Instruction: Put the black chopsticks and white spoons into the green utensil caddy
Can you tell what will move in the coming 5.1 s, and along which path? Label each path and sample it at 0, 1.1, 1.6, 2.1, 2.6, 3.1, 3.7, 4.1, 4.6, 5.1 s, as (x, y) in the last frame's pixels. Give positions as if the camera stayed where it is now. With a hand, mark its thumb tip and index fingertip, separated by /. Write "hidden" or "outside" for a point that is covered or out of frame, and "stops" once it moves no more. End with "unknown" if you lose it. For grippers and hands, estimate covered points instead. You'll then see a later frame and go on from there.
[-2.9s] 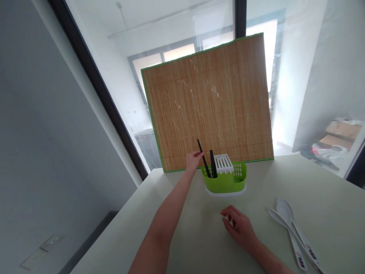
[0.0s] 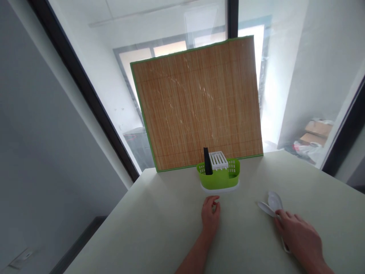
white spoon: (275, 216) (214, 171) (203, 160) (203, 165) stops
white spoon: (277, 201) (277, 201) (277, 201) (277, 201) (277, 201) (277, 201) (290, 211) (239, 196) (225, 204) (216, 176)
left hand: (217, 204)/(219, 198) (205, 160)/(205, 156) (199, 148)/(199, 148) (201, 159)/(200, 157) (196, 176)/(193, 171) (214, 199)/(213, 194) (215, 201)/(215, 196) (219, 200)/(220, 199) (214, 194)/(213, 190) (207, 164)/(206, 166)
right hand: (277, 218)/(279, 216) (232, 213)/(229, 208) (230, 215)/(225, 214) (229, 218)/(223, 217) (229, 220)/(223, 219) (266, 206)/(264, 204) (289, 210)/(295, 219) (239, 198)/(243, 205) (222, 206)/(227, 210) (226, 200)/(227, 208)

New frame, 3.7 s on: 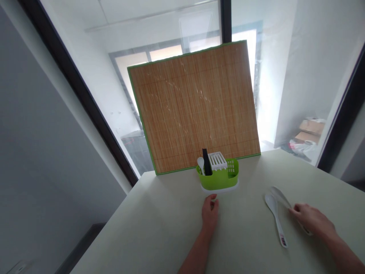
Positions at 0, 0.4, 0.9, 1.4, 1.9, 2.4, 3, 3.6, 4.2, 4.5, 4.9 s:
white spoon: (289, 207) (240, 194) (226, 203) (217, 176) (203, 160) (203, 166) stops
white spoon: (277, 219) (277, 219) (277, 219) (277, 219) (277, 219) (277, 219) (277, 219) (278, 220) (275, 223) (247, 207) (225, 205)
left hand: (216, 201)/(215, 196) (219, 200)/(220, 199) (215, 194)/(213, 190) (207, 165)/(205, 167) (198, 151)/(196, 154) (199, 160)/(197, 161) (199, 174)/(196, 170) (210, 199)/(210, 193) (210, 200)/(211, 195) (209, 199)/(210, 195) (218, 200)/(214, 190)
right hand: (288, 207)/(294, 215) (239, 197)/(244, 203) (223, 205)/(228, 210) (226, 200)/(228, 208) (225, 205)/(229, 213) (223, 207)/(228, 214) (223, 209)/(227, 215) (269, 212)/(279, 221) (271, 216)/(277, 222) (245, 205)/(251, 210) (223, 202)/(230, 206)

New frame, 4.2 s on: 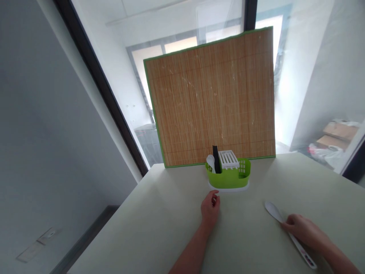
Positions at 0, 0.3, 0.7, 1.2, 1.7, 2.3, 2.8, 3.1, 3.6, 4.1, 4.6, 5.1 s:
green utensil caddy: (229, 176) (229, 176) (229, 176) (229, 176) (229, 176) (229, 176) (229, 176) (229, 176) (229, 176) (225, 176) (227, 174) (272, 159)
white spoon: (288, 231) (258, 211) (234, 205) (231, 191) (207, 155) (211, 164) stops
left hand: (217, 198)/(219, 193) (217, 197)/(218, 193) (226, 199)/(222, 189) (219, 178)/(218, 179) (199, 146)/(198, 148) (205, 160)/(204, 161) (208, 164)/(205, 160) (216, 184)/(216, 182) (228, 215)/(228, 217) (229, 216)/(228, 218) (229, 215)/(228, 217) (227, 213)/(227, 217)
right hand: (283, 223)/(290, 230) (255, 208)/(261, 214) (232, 202)/(238, 207) (235, 200)/(232, 200) (233, 201)/(231, 204) (231, 203)/(230, 207) (231, 205)/(229, 208) (230, 208)/(230, 212) (235, 207)/(230, 203) (222, 169)/(230, 156) (228, 165)/(236, 155) (274, 150)/(287, 140)

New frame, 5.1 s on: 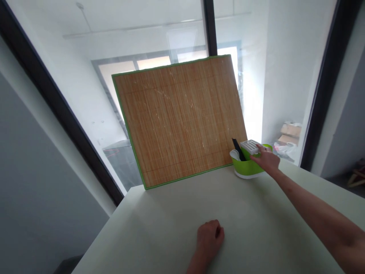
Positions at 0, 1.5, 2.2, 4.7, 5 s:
green utensil caddy: (250, 163) (267, 161) (267, 161) (256, 167) (239, 182)
left hand: (220, 229)/(220, 234) (220, 228)/(218, 233) (219, 228)/(218, 233) (243, 170)/(239, 169) (224, 188)/(220, 185)
right hand: (251, 155)/(259, 144) (225, 238)/(226, 239) (224, 239)/(225, 240) unknown

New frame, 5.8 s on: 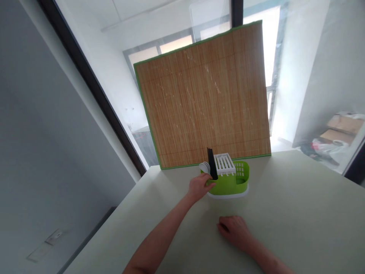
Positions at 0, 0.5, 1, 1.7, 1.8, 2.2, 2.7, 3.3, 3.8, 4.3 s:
white spoon: hidden hidden hidden hidden hidden hidden (209, 170) (214, 212) (228, 220) (224, 218)
white spoon: hidden hidden hidden (213, 184) (219, 198) (228, 212) (231, 210) (235, 214) (236, 210) (231, 210)
white spoon: (205, 168) (205, 168) (206, 169) (212, 183) (217, 196) (230, 211) (232, 208) (236, 213) (238, 210) (233, 211)
left hand: (213, 183)/(211, 179) (211, 166)/(209, 167) (209, 164)/(206, 165) (214, 166)/(210, 165) (219, 178)/(216, 178) (219, 185)/(219, 177) (202, 159)/(201, 160) (206, 188)/(209, 178) (228, 201)/(226, 193) (232, 233)/(225, 213)
right hand: (221, 224)/(224, 230) (221, 224)/(224, 230) (220, 224)/(224, 230) (225, 212)/(228, 196) (224, 215)/(226, 197) (224, 214)/(227, 223) (226, 211)/(225, 219) (228, 213)/(221, 210) (227, 213)/(228, 223) (224, 216)/(221, 212)

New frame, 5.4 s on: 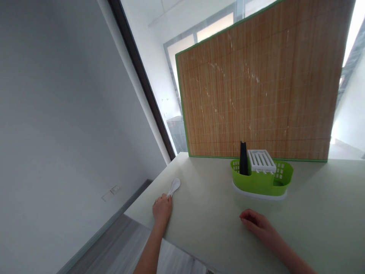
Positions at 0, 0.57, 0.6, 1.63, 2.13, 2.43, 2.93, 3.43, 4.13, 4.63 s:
bunch of black chopsticks: (244, 159) (244, 159) (244, 159) (240, 143) (252, 201) (255, 197) (178, 169) (154, 194) stops
left hand: (170, 196)/(167, 200) (170, 198)/(166, 190) (170, 197)/(166, 189) (229, 125)/(234, 131) (252, 187)/(256, 197) (263, 198)/(264, 206) (180, 170)/(179, 171) (161, 188)/(157, 188) (210, 171)/(209, 163) (248, 180)/(240, 176)
right hand: (243, 220)/(241, 221) (242, 220)/(242, 222) (242, 220)/(242, 223) (244, 214)/(244, 218) (249, 216)/(252, 205) (249, 213)/(245, 205) (244, 220)/(243, 221) (243, 223)/(242, 225) stops

